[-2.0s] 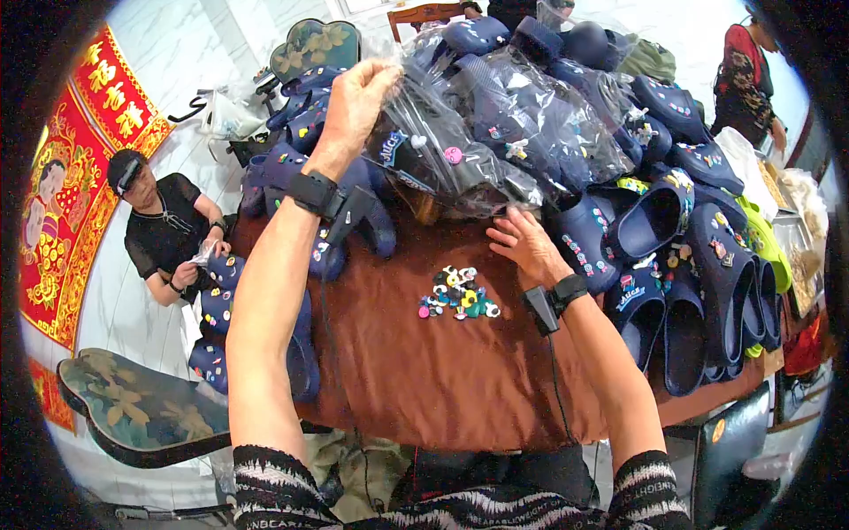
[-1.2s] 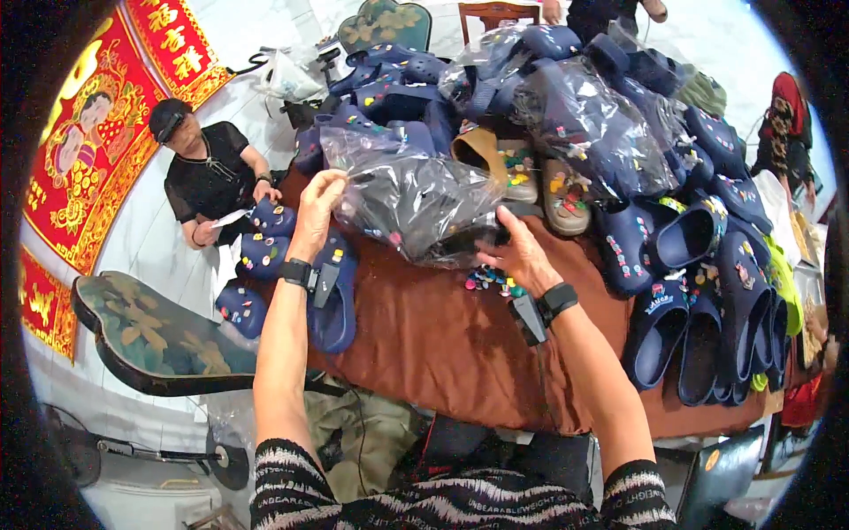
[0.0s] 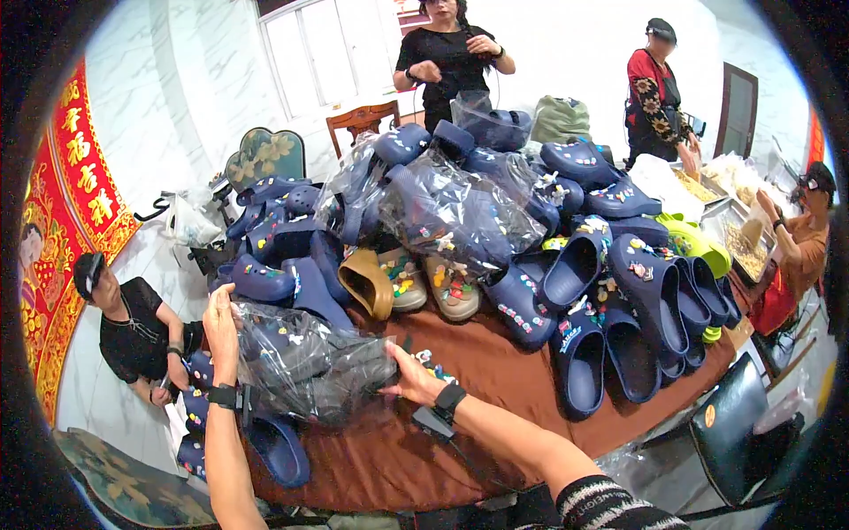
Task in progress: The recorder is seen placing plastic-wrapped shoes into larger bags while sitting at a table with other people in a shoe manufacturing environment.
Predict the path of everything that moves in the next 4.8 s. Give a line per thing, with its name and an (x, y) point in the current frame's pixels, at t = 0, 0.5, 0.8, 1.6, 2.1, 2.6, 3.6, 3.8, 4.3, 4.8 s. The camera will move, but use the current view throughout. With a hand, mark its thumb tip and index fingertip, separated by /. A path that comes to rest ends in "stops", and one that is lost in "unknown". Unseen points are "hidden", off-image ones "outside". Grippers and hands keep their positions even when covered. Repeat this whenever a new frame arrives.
clear plastic bag: (313, 362) (309, 362) (307, 362) (294, 331) (310, 328) (306, 323) (319, 313) (317, 317) (315, 303) (326, 296)
black clog with blue Alice charms: (308, 360) (300, 360) (300, 359) (290, 347) (298, 357) (288, 349) (301, 346) (296, 348) (292, 342) (302, 343)
black clog with small charms: (348, 378) (340, 381) (337, 380) (318, 361) (331, 348) (330, 340) (336, 321) (332, 322) (327, 314) (340, 314)
left hand: (222, 291)/(234, 288) (221, 285)/(233, 282) (219, 271)/(231, 269) (282, 218)/(283, 215) (350, 227)/(347, 227) (280, 225)/(285, 217) (255, 224)/(263, 227) (273, 241)/(279, 246) (260, 223)/(258, 206) (262, 254)/(268, 236)
right hand: (388, 343)/(373, 351) (384, 346)/(371, 354) (383, 349)/(370, 357) (343, 360)/(354, 383) (327, 290)/(335, 258) (324, 288)/(321, 285) (362, 244)/(358, 261) (361, 251)/(354, 257) (378, 241)/(372, 252) (387, 233)/(380, 241)

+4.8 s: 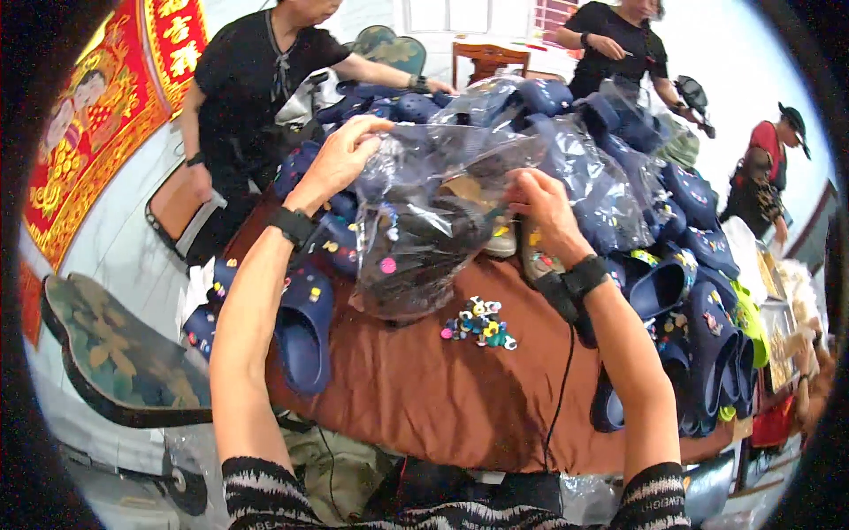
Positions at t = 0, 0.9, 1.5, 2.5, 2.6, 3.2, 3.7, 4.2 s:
clear plastic bag: (431, 212) (429, 201) (428, 191) (526, 174) (561, 207) (516, 425) (473, 434) (471, 435)
black clog with blue Alice charms: (398, 252) (393, 255) (391, 243) (342, 237) (337, 283) stops
black clog with small charms: (448, 236) (449, 244) (448, 238) (474, 334) stops
left hand: (377, 143)/(389, 128) (322, 101)/(331, 103) (414, 61)/(401, 76) (405, 266)/(415, 246) (387, 258)/(394, 238) (435, 435)/(441, 379) (395, 464)/(397, 456) (325, 413)/(326, 404)
right hand: (520, 175)/(506, 180) (551, 151)/(533, 164) (519, 139)/(505, 145) (681, 58)/(654, 58) (744, 78)/(704, 70) (536, 321)/(555, 333) (458, 438)/(447, 411) (470, 431)/(461, 407)

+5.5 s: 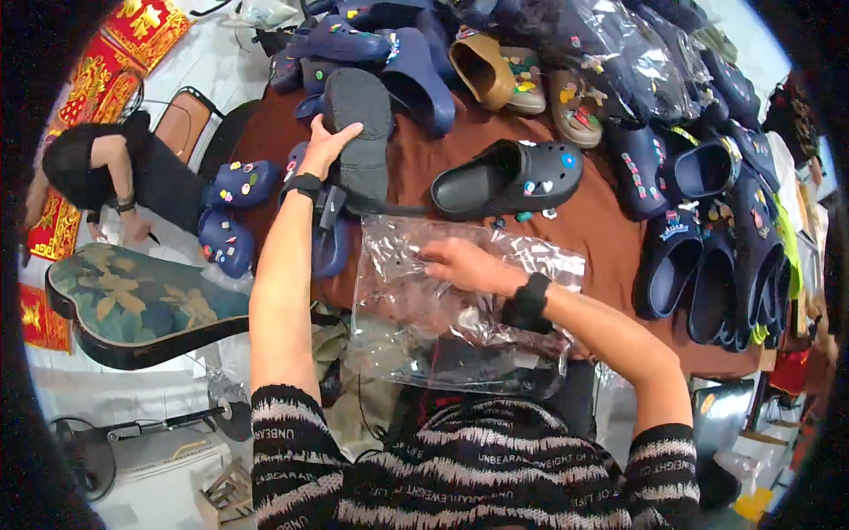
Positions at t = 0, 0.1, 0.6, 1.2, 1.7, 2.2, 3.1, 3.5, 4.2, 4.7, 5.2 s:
black clog with blue Alice charms: (358, 135) (352, 138) (337, 111) (437, 174) (477, 175) (522, 283) (549, 289) stops
left hand: (363, 125)/(324, 116) (355, 126)/(320, 117) (299, 91)/(325, 80) (393, 149)/(425, 139) (435, 282)/(433, 247) (476, 264)/(486, 247) (533, 394)/(533, 370) (539, 409)/(560, 382) (502, 339)/(512, 323) (515, 337)/(517, 314) (525, 351)/(532, 342)
right hand: (429, 266)/(422, 251) (451, 272)/(447, 261) (478, 178)/(458, 185) (445, 221)/(437, 198) (500, 187)/(491, 191) (566, 289)/(564, 280) (572, 289)/(576, 283) (570, 279)/(575, 273) (565, 293)/(563, 289) (573, 302)/(574, 300) (577, 299)/(577, 300)

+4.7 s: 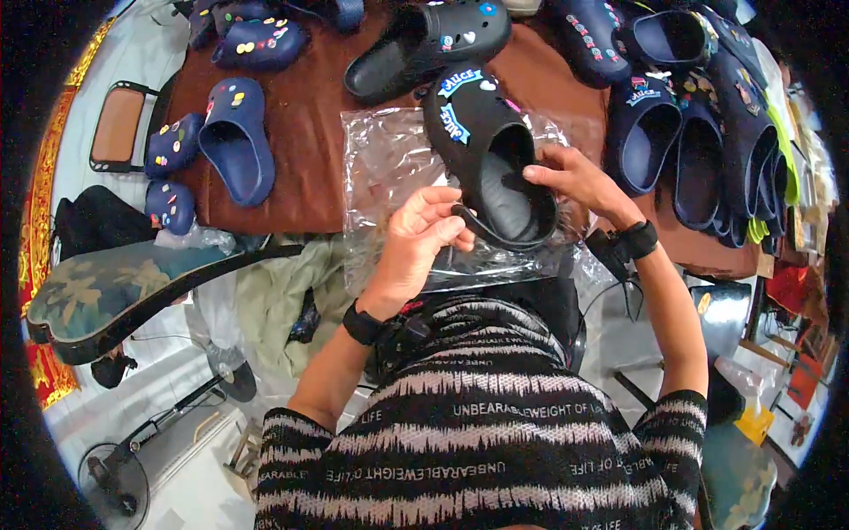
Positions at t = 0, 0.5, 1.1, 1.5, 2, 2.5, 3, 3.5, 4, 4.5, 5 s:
black clog with blue Alice charms: (491, 156) (484, 162) (487, 153) (508, 152) (516, 145) (500, 144) (468, 131) stops
black clog with small charms: (428, 46) (428, 46) (428, 46) (428, 46) (428, 46) (428, 46) (427, 39) (411, 46) (423, 37) (409, 40) (410, 37)
left hand: (456, 220)/(456, 193) (476, 237)/(484, 227) (461, 204)/(454, 179) (445, 196)/(447, 179) (453, 195)/(450, 177) (454, 200)/(454, 179) (397, 52)/(398, 48) (462, 79)/(467, 52) (472, 95)/(479, 61) (464, 92)/(475, 58) (417, 57)/(405, 29)
right hand: (525, 174)/(530, 175) (532, 171)/(535, 175) (537, 201)/(534, 173) (516, 220)/(522, 175) (529, 209)/(533, 180) (537, 196)/(540, 177) (515, 87)/(521, 71) (467, 49)/(475, 15) (490, 60)/(497, 18) (486, 59)/(487, 23) (482, 63)/(481, 52)

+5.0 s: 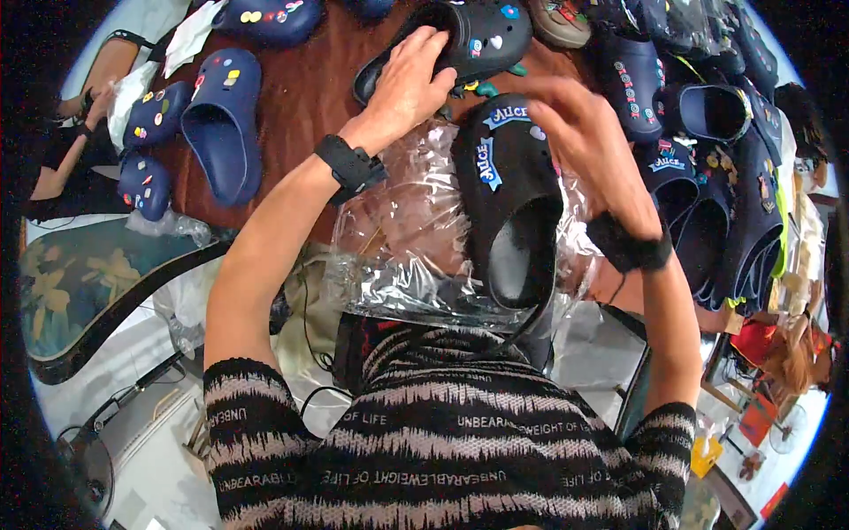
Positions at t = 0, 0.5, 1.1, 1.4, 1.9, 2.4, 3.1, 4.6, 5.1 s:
clear plastic bag: (444, 228) (444, 228) (444, 228) (444, 228) (444, 228) (444, 228) (444, 228) (444, 228) (482, 223)
black clog with blue Alice charms: (511, 199) (536, 202) (546, 206) (523, 203) (551, 178) (530, 179) (373, 109) (339, 101) (339, 101)
black clog with small charms: (451, 48) (452, 61) (452, 61) (452, 61) (452, 61) (451, 48) (275, 103) (255, 123) (247, 132)
left hand: (452, 72)/(446, 35) (479, 203)/(490, 169) (531, 236)/(531, 202) (480, 222)/(479, 207) (441, 236)/(442, 215) (456, 86)/(440, 58) (286, 119)/(281, 106) (297, 131)/(262, 121) (457, 234)/(461, 187)
right hand: (532, 109)/(531, 93) (558, 232)/(559, 219) (556, 230)/(549, 214) (541, 221)/(545, 208) (569, 208)/(572, 200) (553, 205)/(557, 187) (395, 118)/(418, 99) (497, 223)/(479, 202) (512, 243)/(516, 206)

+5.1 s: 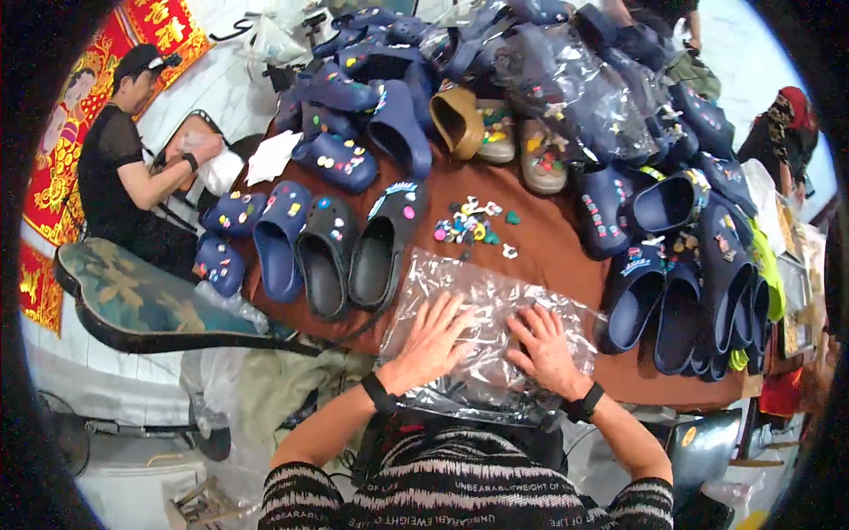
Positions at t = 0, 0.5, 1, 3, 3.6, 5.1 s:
clear plastic bag: (488, 338) (499, 320) (491, 323) stops
plastic bag of navy clogs: (577, 95) (577, 95) (564, 92) (556, 96) (420, 99) (422, 158)
left hand: (468, 345)/(470, 309) (472, 313)/(471, 280) (470, 302)/(467, 271) (497, 72)/(503, 72) (340, 130)/(365, 125) (348, 158)/(365, 150)
right hand: (513, 353)/(514, 323) (613, 163)/(628, 161) (617, 133)/(615, 141) (634, 95)/(621, 104) (415, 1)/(431, 15) (503, 203)/(500, 199)

